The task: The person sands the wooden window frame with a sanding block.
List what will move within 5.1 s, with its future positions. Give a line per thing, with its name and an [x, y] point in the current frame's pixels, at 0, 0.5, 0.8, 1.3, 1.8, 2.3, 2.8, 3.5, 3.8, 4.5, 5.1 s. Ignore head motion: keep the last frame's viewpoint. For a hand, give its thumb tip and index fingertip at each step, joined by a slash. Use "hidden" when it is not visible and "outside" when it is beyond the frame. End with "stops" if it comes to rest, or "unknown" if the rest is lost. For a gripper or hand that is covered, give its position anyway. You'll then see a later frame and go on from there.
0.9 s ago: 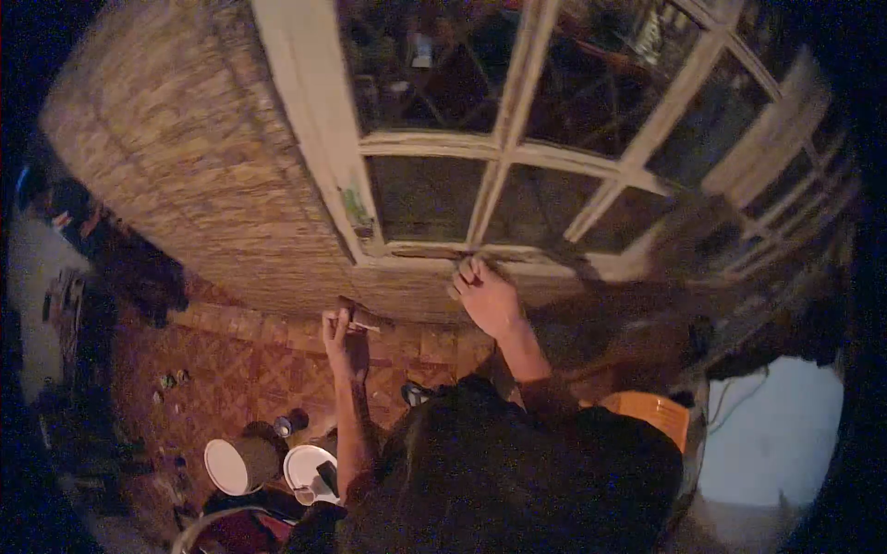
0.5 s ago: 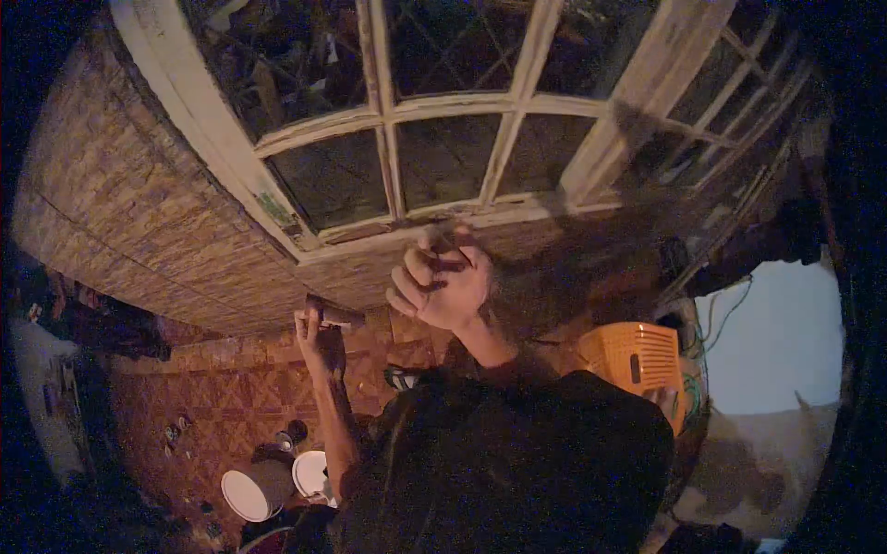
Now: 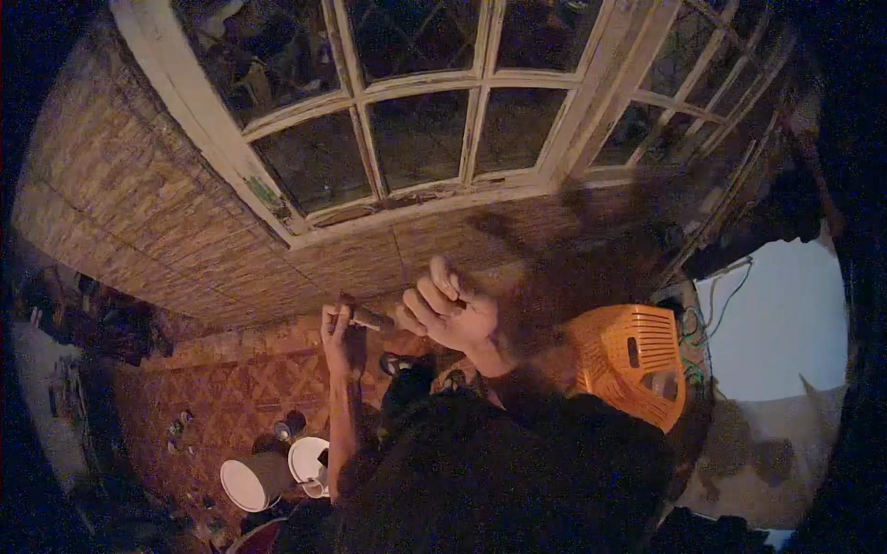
folded brown sandpaper: [369, 317] [385, 333] [394, 331] [407, 332] [386, 286] [373, 228] [359, 212] [440, 93] [283, 226] [281, 265] [340, 221]
white cigarette: [366, 325] [385, 341] hidden hidden hidden [358, 240] hidden hidden hidden hidden hidden
left hand: [342, 308]/[338, 312] [364, 322]/[359, 328] [372, 319]/[368, 322] [391, 320]/[384, 320] [384, 286]/[378, 282] [354, 225]/[348, 223] [342, 216]/[340, 209] [263, 200]/[236, 184] [274, 251]/[260, 242] [270, 285]/[270, 283] [329, 227]/[333, 221]
right hand: [468, 271]/[456, 295] [470, 309]/[476, 325] [480, 310]/[484, 323] [456, 322]/[466, 325] [396, 297]/[398, 276] [381, 246]/[387, 228] [371, 218]/[370, 207] [418, 103]/[421, 87] [287, 230]/[282, 223] [295, 267]/[291, 268] [380, 221]/[371, 221]

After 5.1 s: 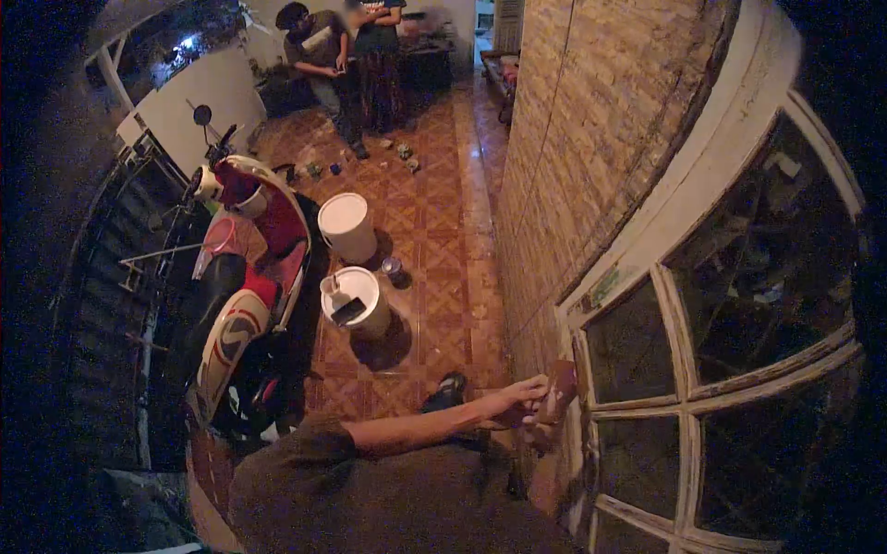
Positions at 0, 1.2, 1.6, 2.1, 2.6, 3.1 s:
folded brown sandpaper: [560, 385] [704, 190] [680, 225] [697, 213] [752, 159] [563, 297]
left hand: [544, 388]/[552, 390] [624, 309]/[646, 257] [616, 307]/[644, 258] [606, 288]/[638, 255] [584, 285]/[609, 267] [550, 307]/[567, 299]
right hand: [553, 428]/[556, 417] [702, 226]/[691, 188] [704, 252]/[689, 215] [711, 244]/[697, 207] [747, 206]/[731, 166] [553, 294]/[563, 285]

